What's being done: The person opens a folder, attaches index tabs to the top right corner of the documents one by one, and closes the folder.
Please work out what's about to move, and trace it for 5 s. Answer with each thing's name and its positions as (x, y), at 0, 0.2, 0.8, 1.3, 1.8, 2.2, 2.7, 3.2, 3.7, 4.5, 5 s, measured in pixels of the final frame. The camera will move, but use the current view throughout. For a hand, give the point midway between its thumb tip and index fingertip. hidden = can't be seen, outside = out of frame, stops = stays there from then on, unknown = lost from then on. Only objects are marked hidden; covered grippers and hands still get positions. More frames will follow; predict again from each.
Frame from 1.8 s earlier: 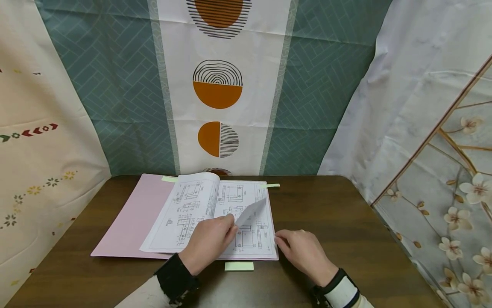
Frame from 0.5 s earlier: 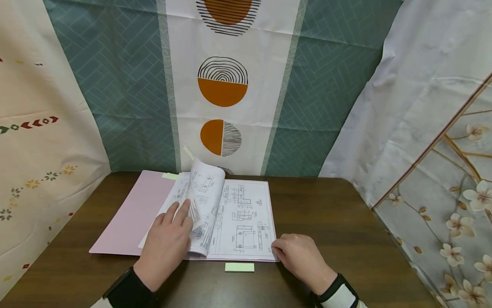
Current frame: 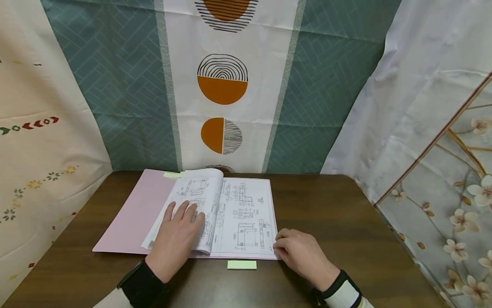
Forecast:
left hand: (194, 226) (213, 224) (219, 228) (215, 226) (215, 227) (225, 227) (237, 253) (238, 266) stops

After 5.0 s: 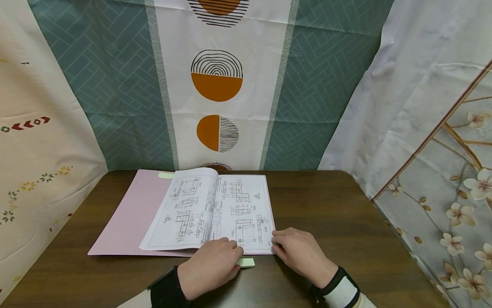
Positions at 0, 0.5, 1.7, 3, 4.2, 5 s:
pad of green index tabs: (245, 263) (246, 248) (245, 217) (245, 222) (247, 230) (243, 234)
left hand: (236, 265) (238, 250) (239, 222) (242, 227) (242, 230) (235, 239)
right hand: (270, 246) (270, 248) (251, 218) (250, 222) (254, 216) (260, 212)

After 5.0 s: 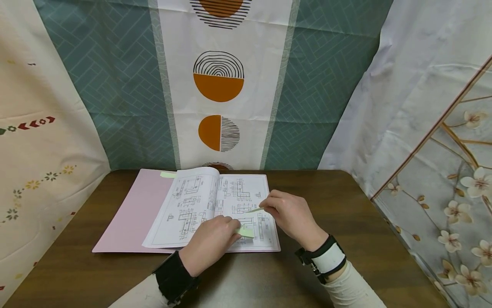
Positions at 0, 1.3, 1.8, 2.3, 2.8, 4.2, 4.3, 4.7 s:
pad of green index tabs: (244, 232) (247, 259) (247, 261) stops
single green index tab: (256, 210) (256, 212) (254, 212) (255, 210) (260, 205) (266, 182) (266, 180) (264, 178)
left hand: (237, 236) (238, 262) (238, 262) (243, 234) (227, 231) stops
right hand: (261, 210) (259, 212) (258, 212) (259, 211) (264, 207) (268, 181) (268, 179) (265, 177)

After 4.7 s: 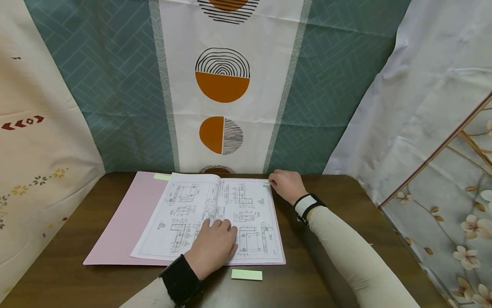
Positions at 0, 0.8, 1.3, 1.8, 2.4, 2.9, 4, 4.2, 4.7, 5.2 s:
left hand: (232, 241) (232, 241) (232, 241) (232, 241) (232, 241) (232, 241) (247, 217) (257, 206) (268, 200) (266, 196)

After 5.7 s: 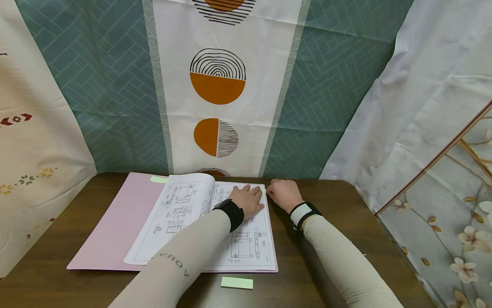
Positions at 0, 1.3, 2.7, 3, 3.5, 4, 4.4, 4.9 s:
left hand: (260, 199) (259, 198) (240, 232) (237, 240) (231, 256) (226, 266) (202, 261) (167, 245)
right hand: (267, 193) (267, 193) (263, 228) (263, 240) (268, 256) (269, 266) stops

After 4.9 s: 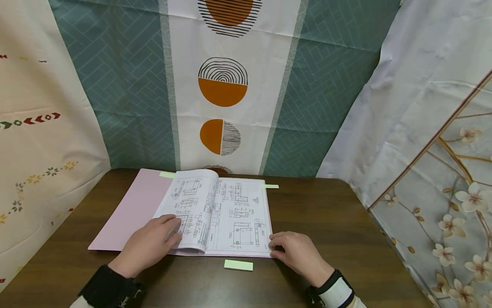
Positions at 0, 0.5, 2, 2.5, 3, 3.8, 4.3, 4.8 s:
pink folder of technical drawings: (194, 212) (194, 212) (194, 212) (196, 209) (199, 207) (213, 206) (223, 209) (233, 205)
left hand: (177, 231) (141, 222) (100, 212) (107, 194) (116, 187) (180, 189) (204, 201) (216, 211)

